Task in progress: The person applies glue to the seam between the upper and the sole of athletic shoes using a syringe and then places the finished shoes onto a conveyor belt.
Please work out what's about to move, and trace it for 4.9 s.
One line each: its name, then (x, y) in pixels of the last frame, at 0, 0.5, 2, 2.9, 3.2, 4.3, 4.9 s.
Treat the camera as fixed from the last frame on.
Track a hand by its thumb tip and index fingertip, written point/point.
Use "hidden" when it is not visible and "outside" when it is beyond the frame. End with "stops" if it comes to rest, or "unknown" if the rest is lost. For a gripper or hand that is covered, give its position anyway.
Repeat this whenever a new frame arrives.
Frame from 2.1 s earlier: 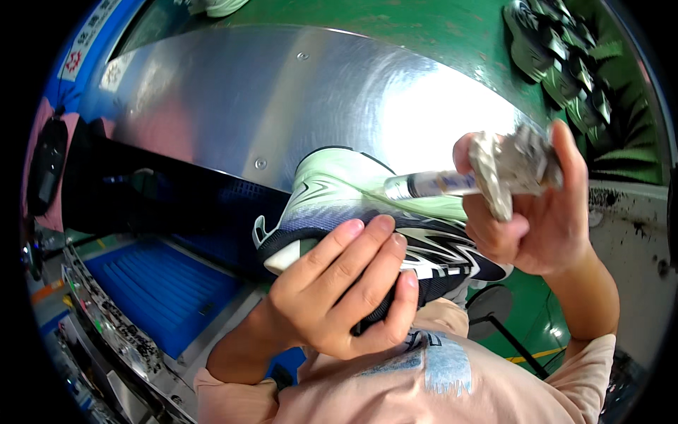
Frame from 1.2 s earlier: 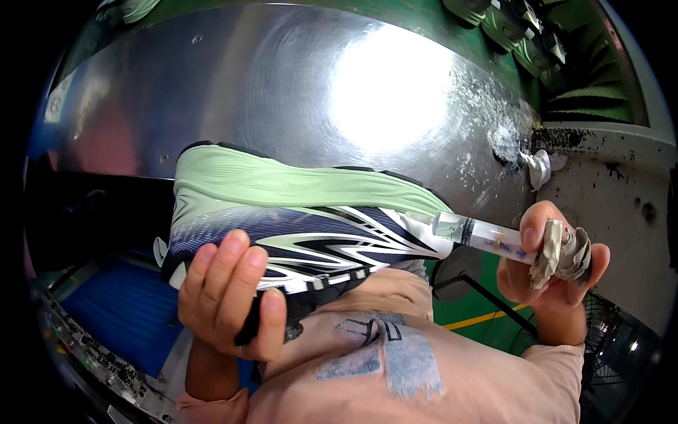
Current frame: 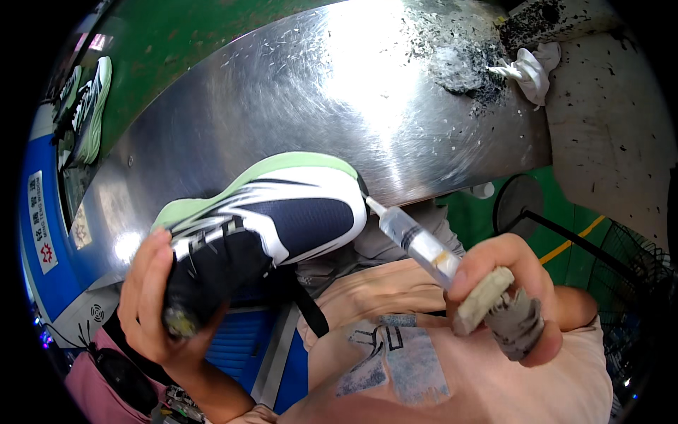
glue syringe with tape-wrapped plunger: (450, 270) (423, 262) (462, 97) (175, 257) (199, 164) (461, 117) (448, 112)
navy and white sneaker with green sole: (260, 225) (238, 185) (266, 239) (259, 244) (253, 237) outside outside
navy and white sneaker with green sole: (91, 111) (91, 111) (91, 111) (91, 111) (91, 111) (91, 111) (116, 93)
left hand: (216, 277)/(166, 234) (175, 208)/(165, 134) (279, 316)/(284, 313) (273, 323)/(277, 316) (257, 305)/(259, 302) (74, 145)/(73, 161) (121, 136)/(117, 115)
right hand: (554, 384)/(438, 254) (460, 389)/(410, 277) (505, 54)/(458, 87) unknown

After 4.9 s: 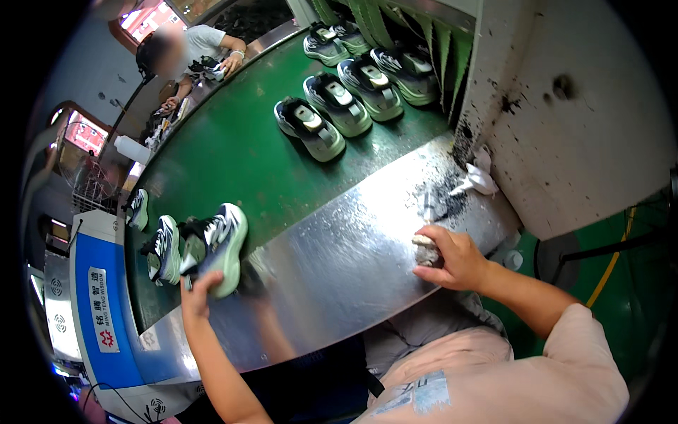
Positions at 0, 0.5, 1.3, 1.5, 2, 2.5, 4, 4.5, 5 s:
glue syringe with tape-wrapped plunger: (428, 235) (440, 272) (442, 248) (433, 259) (245, 315) (237, 319) (358, 335) (402, 326) (412, 303)
navy and white sneaker with green sole: (217, 249) (303, 303) (310, 341) (305, 343) (299, 343) (305, 333) (300, 344) (310, 345) (328, 324)
left hand: (217, 277)/(206, 260) (333, 389)/(299, 340) (337, 368)/(330, 350) (340, 365)/(341, 356) (355, 374)/(353, 362) (363, 378)/(356, 361) (350, 371)/(350, 365) (349, 374)/(345, 365) (329, 351)/(320, 322)
right hand: (416, 272)/(418, 234) (444, 301)/(435, 261) (440, 284)/(435, 244) (439, 281)/(430, 248) (211, 268)/(227, 312) (196, 283)/(227, 318) (385, 348)/(365, 332) (462, 306)/(404, 324) (467, 285)/(408, 305)

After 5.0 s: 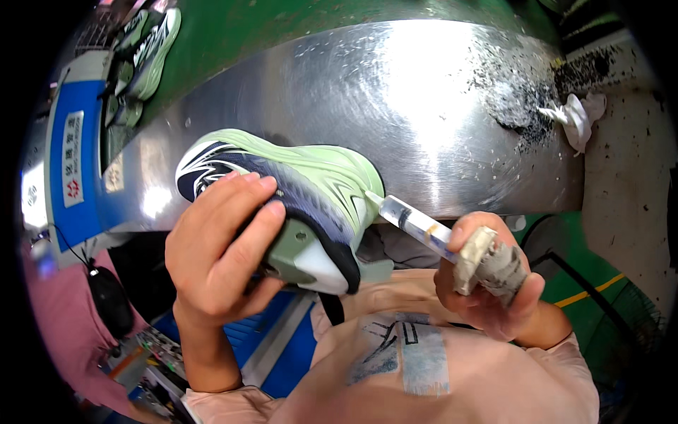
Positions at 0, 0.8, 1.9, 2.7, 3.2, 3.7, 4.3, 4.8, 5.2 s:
glue syringe with tape-wrapped plunger: (445, 242) (497, 209) (286, 125) (336, 265) (486, 259) (490, 264) (458, 226) (511, 185) (511, 150)
navy and white sneaker with green sole: (286, 207) (381, 186) (261, 217) (286, 239) (290, 241) (287, 215) (294, 155) (247, 103) outside
left hand: (274, 251)/(273, 201) (353, 155)/(312, 106) (243, 243)/(234, 232) (255, 291)/(247, 291) (258, 282)/(230, 278) (269, 263)/(207, 246) (235, 198)/(209, 124) (198, 110)/(202, 71) outside
right hand: (557, 283)/(430, 232) (573, 267)/(465, 205) (326, 27)/(272, 108) outside/(370, 239) (645, 301)/(489, 261) (606, 332)/(470, 257) (503, 363)/(444, 227) (489, 312)/(499, 183) (480, 201)/(501, 152)

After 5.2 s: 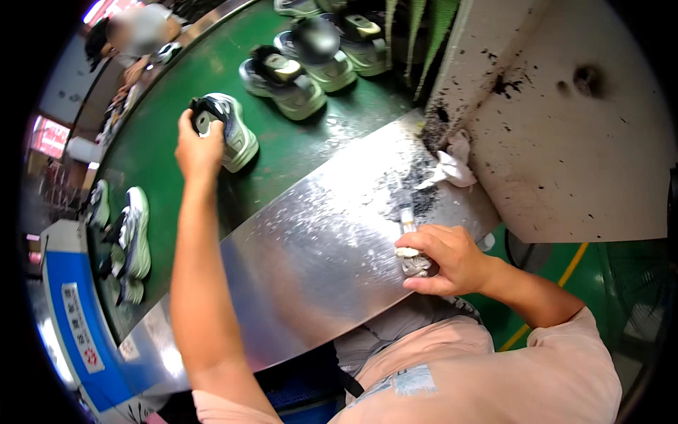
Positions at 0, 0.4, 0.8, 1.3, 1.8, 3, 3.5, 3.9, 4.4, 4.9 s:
glue syringe with tape-wrapped plunger: (410, 235) (445, 217) (453, 248) (438, 242) (457, 220) (203, 353) (207, 369) (259, 361) (313, 357) (382, 345)
navy and white sneaker with green sole: (225, 131) (242, 107) stops
navy and white sneaker with green sole: (131, 233) (131, 233) (144, 212) (186, 261) (275, 332) (281, 345) (281, 342) (277, 353) (271, 364) (279, 370)
left hand: (221, 124)/(189, 115) (136, 220)/(119, 225) (143, 231)/(133, 250) (177, 290)/(165, 273) (269, 369)/(222, 321) (336, 395)/(329, 381) (335, 393)/(327, 377) (332, 393)/(329, 382) (326, 390)/(324, 381) (320, 390)/(317, 381)
right hand: (407, 281)/(402, 244) (462, 254)/(449, 226) (455, 313)/(446, 253) (426, 288)/(422, 242) (494, 216)/(447, 215) (153, 324)/(190, 352) (147, 365)/(204, 357) (229, 386)/(255, 361) (340, 371)/(313, 353) (455, 334)/(380, 346)

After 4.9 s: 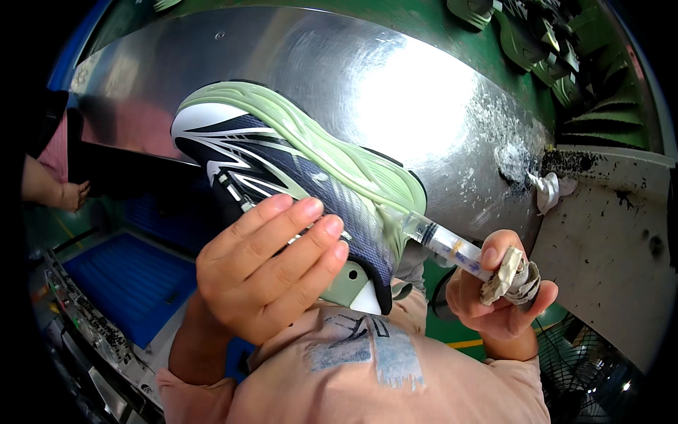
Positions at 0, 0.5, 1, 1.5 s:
glue syringe with tape-wrapped plunger: (471, 260) (484, 248) (507, 227) (506, 246)
navy and white sneaker with green sole: (302, 185) (383, 181) (453, 177) (457, 203)
left hand: (320, 262)/(331, 247) (330, 229)/(360, 178) (398, 159)/(440, 98) (457, 130)/(419, 95)
right hand: (573, 291)/(473, 258) (550, 281)/(463, 245) (546, 266)/(479, 214) (534, 300)/(478, 235)

